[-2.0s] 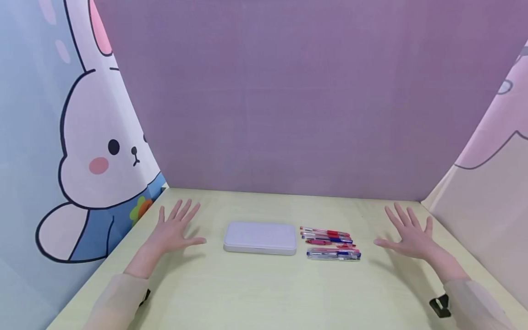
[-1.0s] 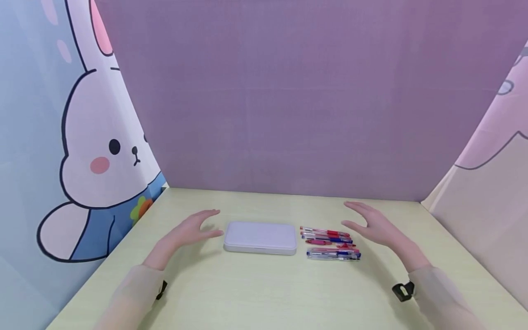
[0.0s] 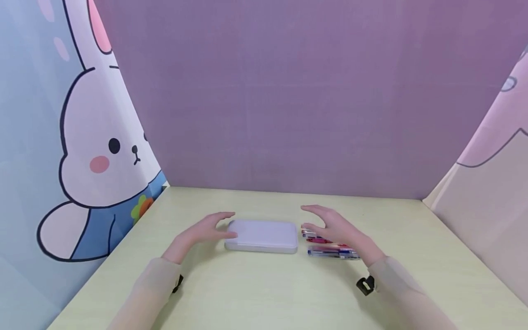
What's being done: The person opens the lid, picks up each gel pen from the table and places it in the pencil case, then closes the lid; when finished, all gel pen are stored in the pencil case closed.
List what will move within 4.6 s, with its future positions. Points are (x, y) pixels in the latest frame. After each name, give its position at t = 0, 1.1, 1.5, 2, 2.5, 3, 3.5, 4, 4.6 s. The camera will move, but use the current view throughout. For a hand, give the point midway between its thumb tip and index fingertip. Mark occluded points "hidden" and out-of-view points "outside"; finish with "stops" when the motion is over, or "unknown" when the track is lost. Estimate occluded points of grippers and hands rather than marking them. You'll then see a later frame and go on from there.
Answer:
left hand: (234, 224) (232, 235) (231, 236) (232, 231) (232, 226) (232, 227) (231, 226) (230, 227) (228, 232)
right hand: (301, 217) (263, 238) (264, 243) (264, 238) (264, 231) (263, 230) (263, 229) (263, 230) (267, 219)

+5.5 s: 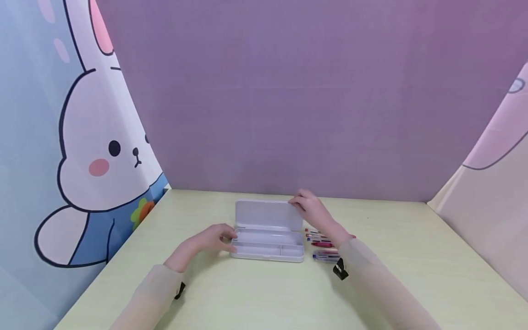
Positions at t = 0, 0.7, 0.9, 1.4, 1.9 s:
right hand: (289, 204) (294, 214) (295, 216) unknown

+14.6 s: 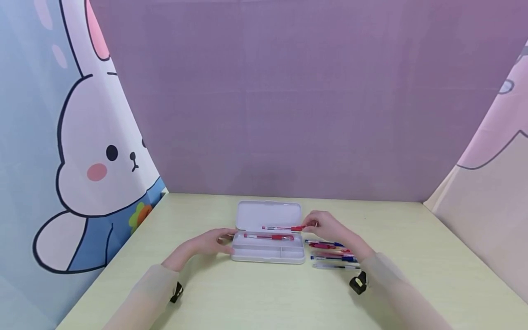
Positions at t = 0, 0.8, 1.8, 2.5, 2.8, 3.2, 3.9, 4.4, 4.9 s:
clear gel pen with red cap: (288, 228) (271, 233) (271, 237) stops
right hand: (301, 229) (285, 234) (283, 239) (284, 238) (284, 237) (291, 234) (312, 230) (329, 233) (341, 237)

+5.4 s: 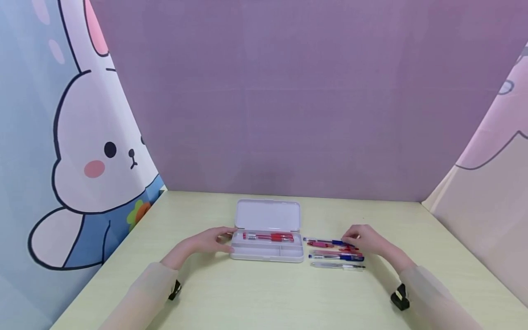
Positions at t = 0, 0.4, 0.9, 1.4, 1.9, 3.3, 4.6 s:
clear gel pen with blue cap: (329, 241) (330, 240) (332, 240) (332, 238) (327, 230) (284, 233) (268, 241)
right hand: (341, 242) (342, 243) (345, 244) (345, 241) (342, 232) (299, 233) (281, 243)

